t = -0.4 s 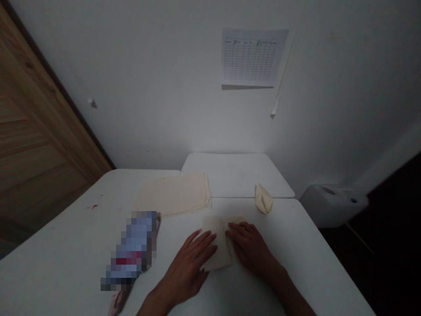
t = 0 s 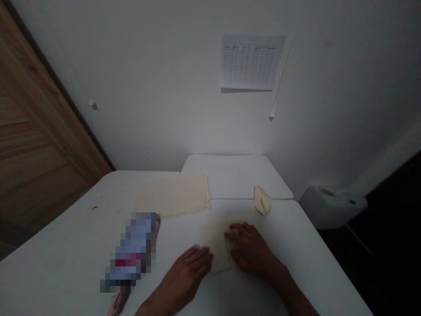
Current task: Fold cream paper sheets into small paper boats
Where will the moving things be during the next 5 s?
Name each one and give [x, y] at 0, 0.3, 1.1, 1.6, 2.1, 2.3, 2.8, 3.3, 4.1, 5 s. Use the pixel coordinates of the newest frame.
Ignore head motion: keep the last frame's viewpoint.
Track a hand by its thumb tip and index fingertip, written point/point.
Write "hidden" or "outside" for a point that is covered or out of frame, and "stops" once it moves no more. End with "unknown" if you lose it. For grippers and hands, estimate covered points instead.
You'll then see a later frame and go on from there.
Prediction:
left hand: [205, 269]/[219, 264] [208, 271]/[220, 266] [206, 263]/[211, 270] [206, 260]/[209, 267] [214, 242]/[214, 244] [216, 237]/[215, 240] [218, 235]/[217, 239] stops
right hand: [235, 253]/[225, 236] [233, 265]/[224, 235] [238, 266]/[233, 247] [239, 269]/[233, 250] [237, 270]/[232, 248] [237, 269]/[232, 247] [237, 270]/[232, 246] [236, 270]/[227, 245] [235, 270]/[225, 243] [231, 262]/[225, 241]

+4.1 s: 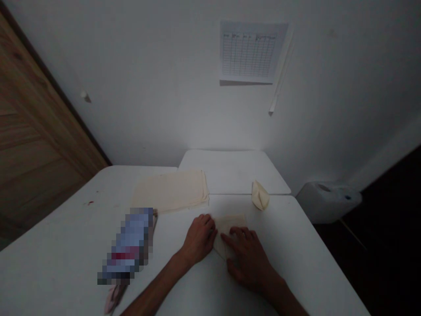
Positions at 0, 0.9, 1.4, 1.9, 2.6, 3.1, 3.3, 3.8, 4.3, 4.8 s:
right hand: [231, 263]/[222, 237] [228, 256]/[222, 236] [226, 259]/[222, 236] [230, 264]/[222, 235] stops

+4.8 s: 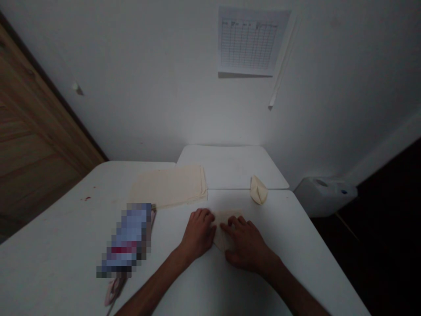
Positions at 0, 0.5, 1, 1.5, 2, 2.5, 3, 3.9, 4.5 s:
left hand: [213, 227]/[216, 224] [216, 233]/[218, 234] [216, 232]/[218, 234] [216, 233]/[218, 234] [216, 232]/[219, 233] [213, 252]/[224, 248] [211, 256]/[221, 249] [194, 238]/[200, 228] [205, 269]/[224, 249]
right hand: [229, 255]/[222, 229] [224, 249]/[220, 227] [222, 245]/[221, 228] [223, 249]/[220, 226] [225, 257]/[220, 225] stops

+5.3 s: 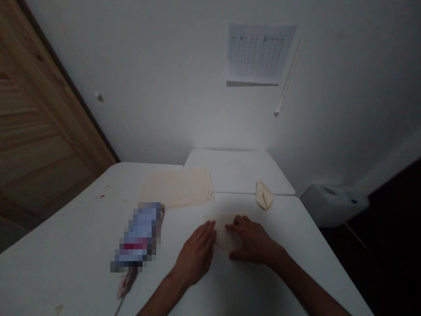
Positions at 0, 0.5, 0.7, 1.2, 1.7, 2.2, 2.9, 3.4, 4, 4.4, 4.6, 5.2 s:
cream paper sheet: [225, 233] [231, 232] [234, 234] [235, 234] [234, 232] [233, 233] [229, 233] [227, 231] stops
left hand: [208, 247]/[217, 233] [224, 246]/[229, 234] [224, 246]/[230, 231] [225, 246]/[231, 244] [233, 258]/[231, 255] [231, 255]/[232, 258] [220, 250]/[225, 241] [220, 251]/[226, 237] [220, 251]/[228, 234] [221, 249]/[227, 235] [223, 253]/[226, 234] [221, 254]/[227, 240]
right hand: [232, 261]/[226, 227] [241, 245]/[237, 225] [247, 232]/[245, 216] [253, 235]/[254, 216] [253, 233]/[256, 213] [259, 251]/[250, 252] [248, 251]/[245, 258] [239, 242]/[235, 236] [234, 238]/[230, 230] [232, 234]/[228, 227] [230, 230]/[226, 224] [227, 228]/[225, 217]

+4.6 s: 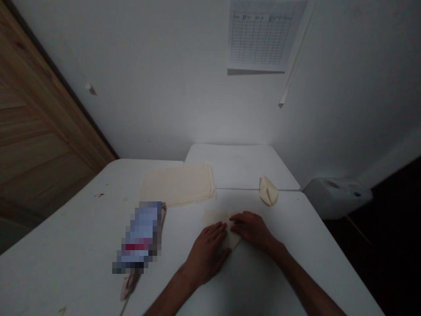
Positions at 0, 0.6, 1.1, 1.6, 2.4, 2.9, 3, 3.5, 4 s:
left hand: [227, 250]/[230, 231] [226, 252]/[231, 237] stops
right hand: [234, 227]/[230, 221] [231, 225]/[228, 215] [229, 224]/[229, 215] [241, 239]/[237, 239] [241, 251]/[235, 247] [237, 226]/[234, 219] stops

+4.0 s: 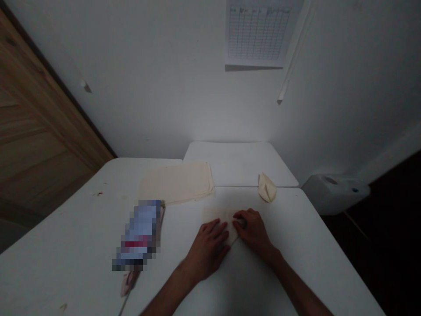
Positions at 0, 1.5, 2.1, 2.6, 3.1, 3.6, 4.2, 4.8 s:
left hand: [226, 248]/[231, 236] [226, 246]/[232, 233] [227, 247]/[232, 234] [226, 247]/[232, 233] [226, 247]/[232, 233] [226, 247]/[235, 231] [226, 247]/[237, 228] [224, 249]/[222, 223]
right hand: [236, 221]/[234, 219] [235, 220]/[234, 217] [241, 252]/[229, 248] [248, 242]/[240, 234] [253, 231]/[250, 221] [244, 241]/[236, 234] [242, 242]/[232, 227] [249, 241]/[243, 226]

